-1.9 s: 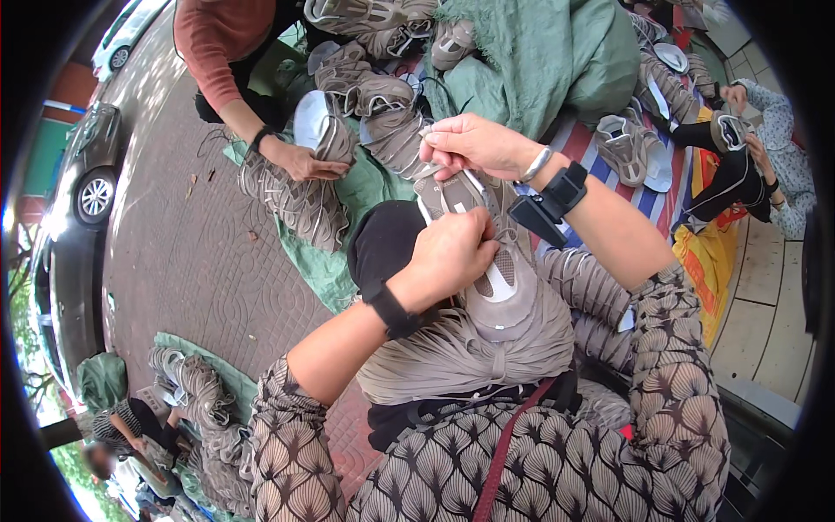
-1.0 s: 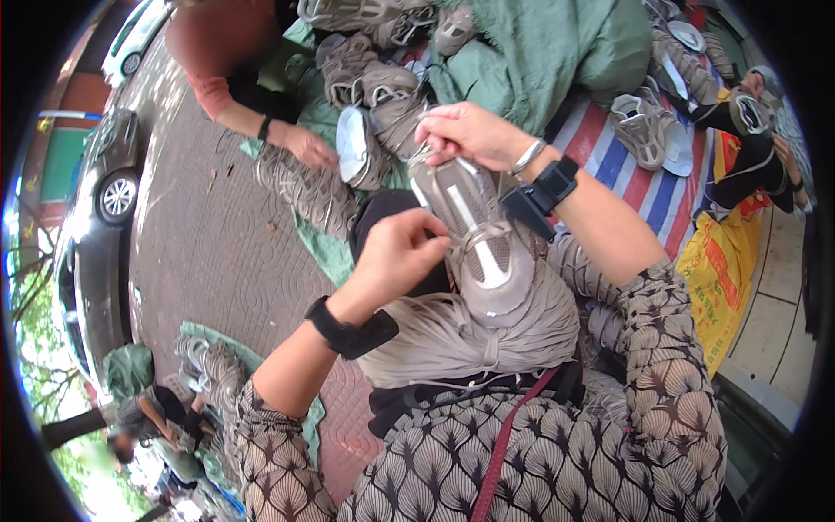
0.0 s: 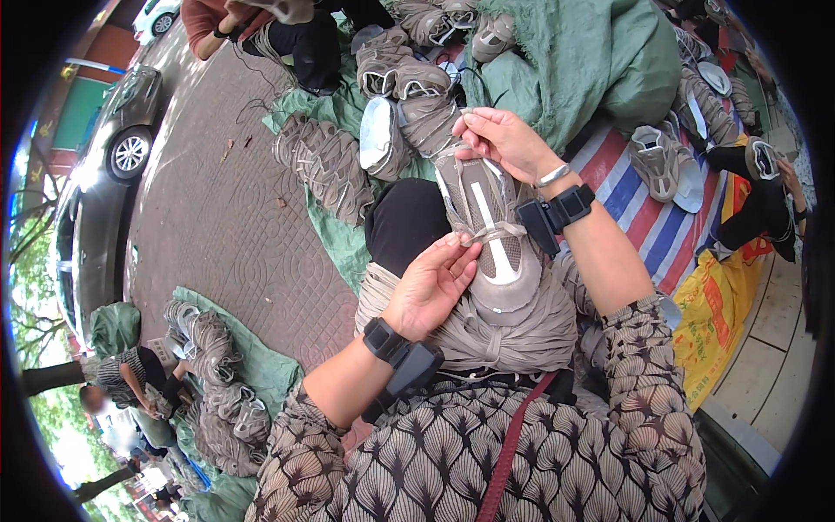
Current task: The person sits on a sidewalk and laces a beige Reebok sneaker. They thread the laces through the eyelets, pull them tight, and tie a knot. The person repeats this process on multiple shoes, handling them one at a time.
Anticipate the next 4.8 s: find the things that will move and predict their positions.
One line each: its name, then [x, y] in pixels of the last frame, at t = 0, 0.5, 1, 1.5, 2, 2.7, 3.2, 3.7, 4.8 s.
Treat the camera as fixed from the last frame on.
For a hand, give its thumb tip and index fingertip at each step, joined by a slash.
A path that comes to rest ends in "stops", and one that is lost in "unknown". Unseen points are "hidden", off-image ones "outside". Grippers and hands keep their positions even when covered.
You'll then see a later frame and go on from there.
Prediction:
beige Reebok sneaker: [491, 235] [489, 237] [489, 237] [480, 225] [481, 219] [482, 226] [482, 226] [482, 226] [495, 230]
beige flat shoelace: [480, 235] [480, 235] [478, 235] [480, 220] [492, 212] [456, 196] [475, 223] [487, 225] [493, 222]
left hand: [453, 239]/[459, 234] [455, 241]/[457, 236] [450, 237]/[444, 225] [502, 320]/[519, 277] [513, 329]/[533, 286] [401, 108]/[418, 131] [303, 99]/[325, 83] [168, 304]/[178, 306] [460, 231]/[452, 234]
right hand: [467, 114]/[457, 131] [467, 115]/[458, 132] [472, 113]/[460, 129] [456, 60]/[448, 78] outside [438, 34]/[457, 45] [696, 12]/[713, 50] unknown

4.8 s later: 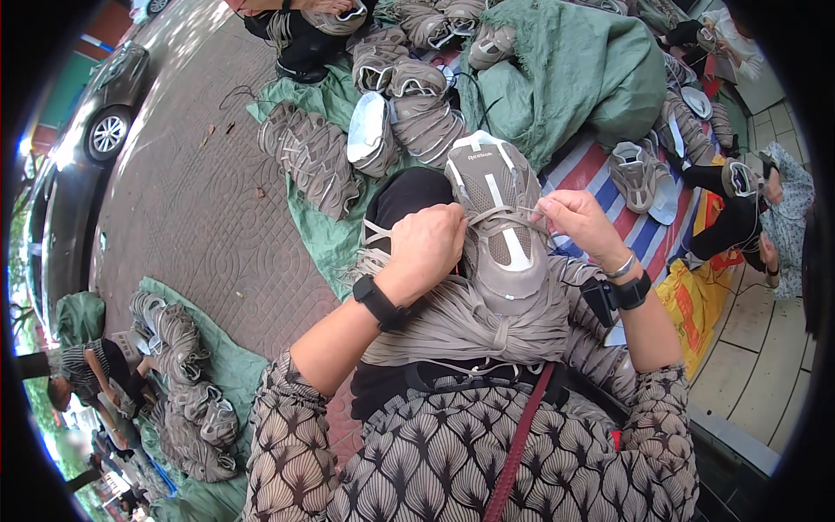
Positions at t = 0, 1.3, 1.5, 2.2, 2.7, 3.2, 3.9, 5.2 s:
beige flat shoelace: [496, 215] [503, 217] [504, 216] [497, 221] [498, 214] [479, 214] [478, 207] [499, 227]
left hand: [463, 222]/[454, 225] [472, 218]/[458, 227] [474, 217]/[460, 225] [464, 232]/[459, 219] [480, 197]/[474, 201] [435, 64]/[436, 71] outside [514, 290]/[538, 258]
right hand: [543, 201]/[537, 218] [535, 198]/[543, 208] [531, 200]/[540, 207] [526, 222]/[525, 204] [497, 156]/[498, 158] [436, 59]/[434, 72] [430, 18]/[425, 40] outside

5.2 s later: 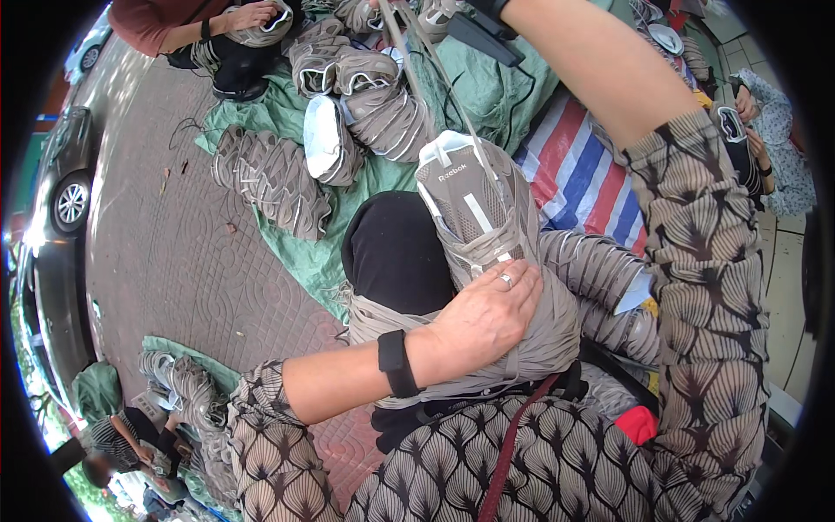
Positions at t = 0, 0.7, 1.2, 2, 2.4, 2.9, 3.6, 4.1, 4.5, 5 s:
beige Reebok sneaker: [483, 228] [494, 241] [505, 235] [490, 237] stops
beige flat shoelace: [488, 235] [475, 198] [483, 170] [479, 233] [478, 233] [469, 223] [496, 221] [476, 223] [479, 221] [483, 217]
left hand: [517, 316]/[539, 277] [489, 249]/[475, 246] [507, 238]/[504, 224] [466, 247]/[448, 229] [455, 247]/[438, 232] [433, 107]/[460, 139] [171, 148]/[188, 140] [173, 373]/[178, 365] [397, 257]/[404, 250] [416, 211]/[412, 201]
right hand: outside outside outside outside outside [327, 11]/[352, 21] [724, 31]/[735, 56] [718, 163]/[711, 157] [561, 172]/[549, 181] [519, 197]/[525, 201]

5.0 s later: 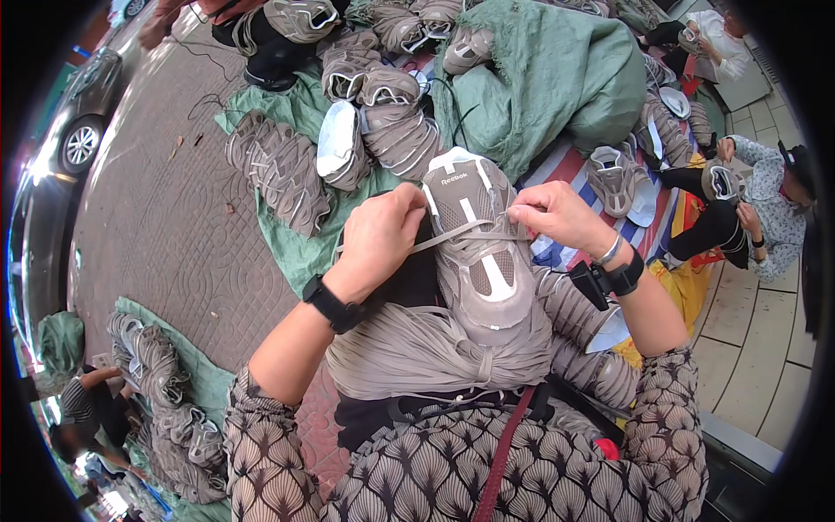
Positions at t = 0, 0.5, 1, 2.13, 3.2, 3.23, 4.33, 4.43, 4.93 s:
beige flat shoelace: [476, 227] [479, 228] [474, 231] [463, 238] [466, 236] [472, 232] [479, 227] [479, 225] [476, 232]
left hand: [418, 211]/[415, 202] [394, 229]/[390, 224] [427, 240]/[422, 240] [436, 245]/[437, 235] [455, 46]/[474, 61] [440, 30]/[457, 46] [452, 232]/[442, 227] [451, 231]/[442, 224] [453, 248]/[452, 237]
right hand: [512, 214]/[517, 220] [507, 217]/[517, 212] [512, 217]/[515, 214] [505, 224]/[494, 211] outside outside [463, 55]/[458, 76] [467, 54]/[463, 76] [469, 60]/[464, 83]

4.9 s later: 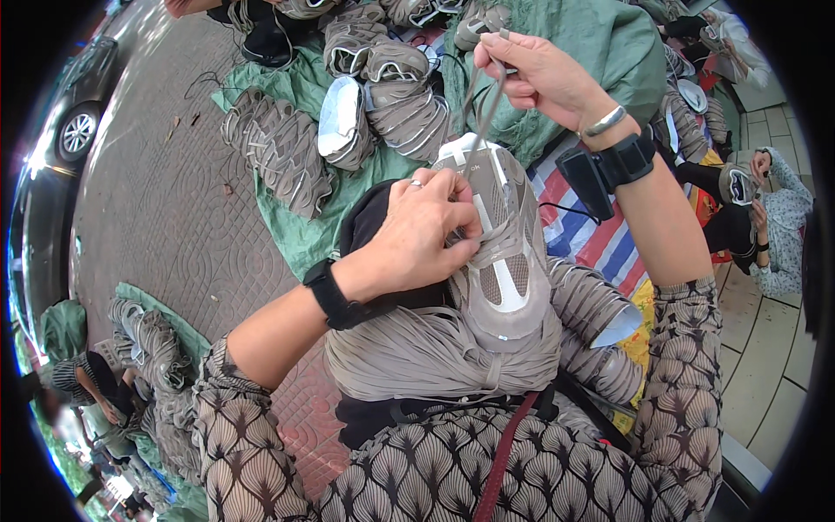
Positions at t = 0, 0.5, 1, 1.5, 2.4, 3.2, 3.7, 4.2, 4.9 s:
beige flat shoelace: [491, 232] [480, 234] [496, 207] [485, 204] [479, 227] [486, 217] [488, 219] [489, 221] [483, 229]
left hand: [464, 247]/[464, 234] [431, 237]/[430, 228] [494, 236]/[487, 222] [503, 268]/[521, 257] [463, 24]/[498, 56] [181, 298]/[192, 293] [417, 209]/[420, 193] [425, 226]/[429, 209] [436, 235]/[430, 244]
right hand: [490, 37]/[483, 63] [485, 34]/[477, 58] [506, 22]/[488, 38] [491, 50]/[480, 75] [475, 136]/[458, 155] [708, 230]/[705, 225] [551, 193]/[544, 203] [536, 199]/[537, 208] [526, 202]/[532, 204]

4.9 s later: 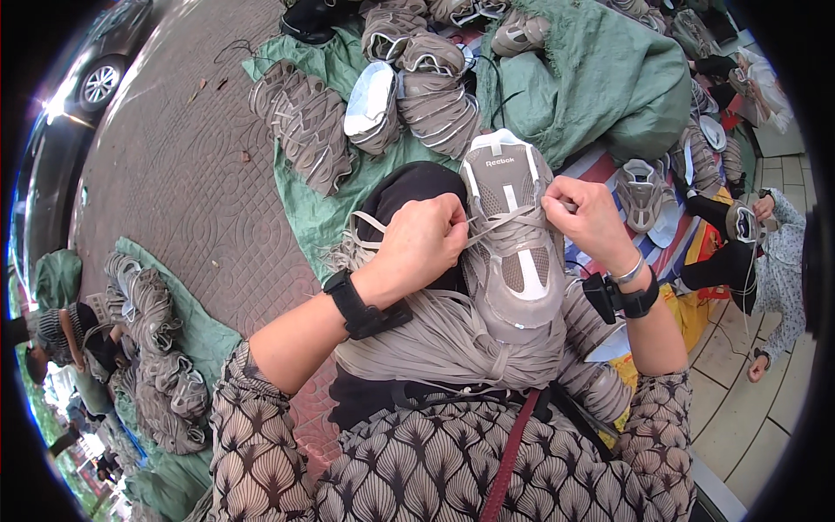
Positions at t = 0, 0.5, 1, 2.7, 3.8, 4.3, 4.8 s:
left hand: [460, 221]/[453, 229] [469, 219]/[466, 209] [484, 218]/[471, 210] [483, 219]/[474, 212] [514, 156]/[517, 119] [499, 182]/[485, 172] [576, 63]/[562, 106]
right hand: [550, 202]/[555, 205] [556, 205]/[552, 186] [545, 208]/[555, 205] [554, 24]/[537, 37] [509, 20]/[508, 38] outside/[526, 15] [579, 63]/[545, 51]

